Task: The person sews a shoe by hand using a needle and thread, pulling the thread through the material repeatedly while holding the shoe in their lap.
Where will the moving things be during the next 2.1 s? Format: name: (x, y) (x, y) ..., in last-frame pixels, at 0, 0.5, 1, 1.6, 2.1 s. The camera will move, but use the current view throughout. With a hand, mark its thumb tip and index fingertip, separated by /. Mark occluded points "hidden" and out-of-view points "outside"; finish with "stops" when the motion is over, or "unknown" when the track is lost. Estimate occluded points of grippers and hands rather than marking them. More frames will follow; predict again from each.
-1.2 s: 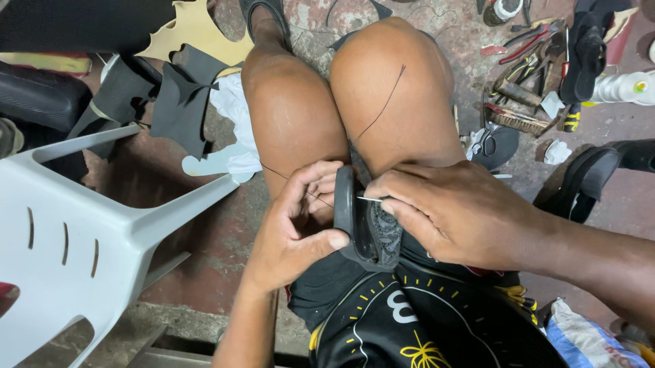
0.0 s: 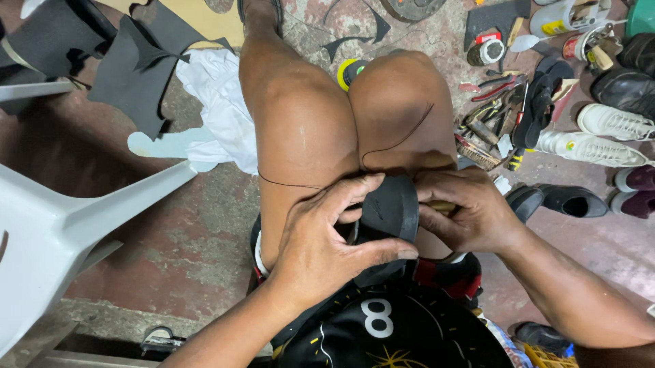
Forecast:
black shoe: (387, 223) (385, 226) (380, 233) (380, 235) (384, 236)
wooden-handled sewing awl: (438, 206) (434, 204) (430, 203) (423, 211) (426, 212)
black thread: (311, 187) (298, 193) (313, 178) (313, 212) (323, 204)
left hand: (409, 253)/(381, 175) (390, 247)/(363, 192) (349, 227)/(335, 213) (333, 228)/(326, 189) (303, 206)/(327, 208)

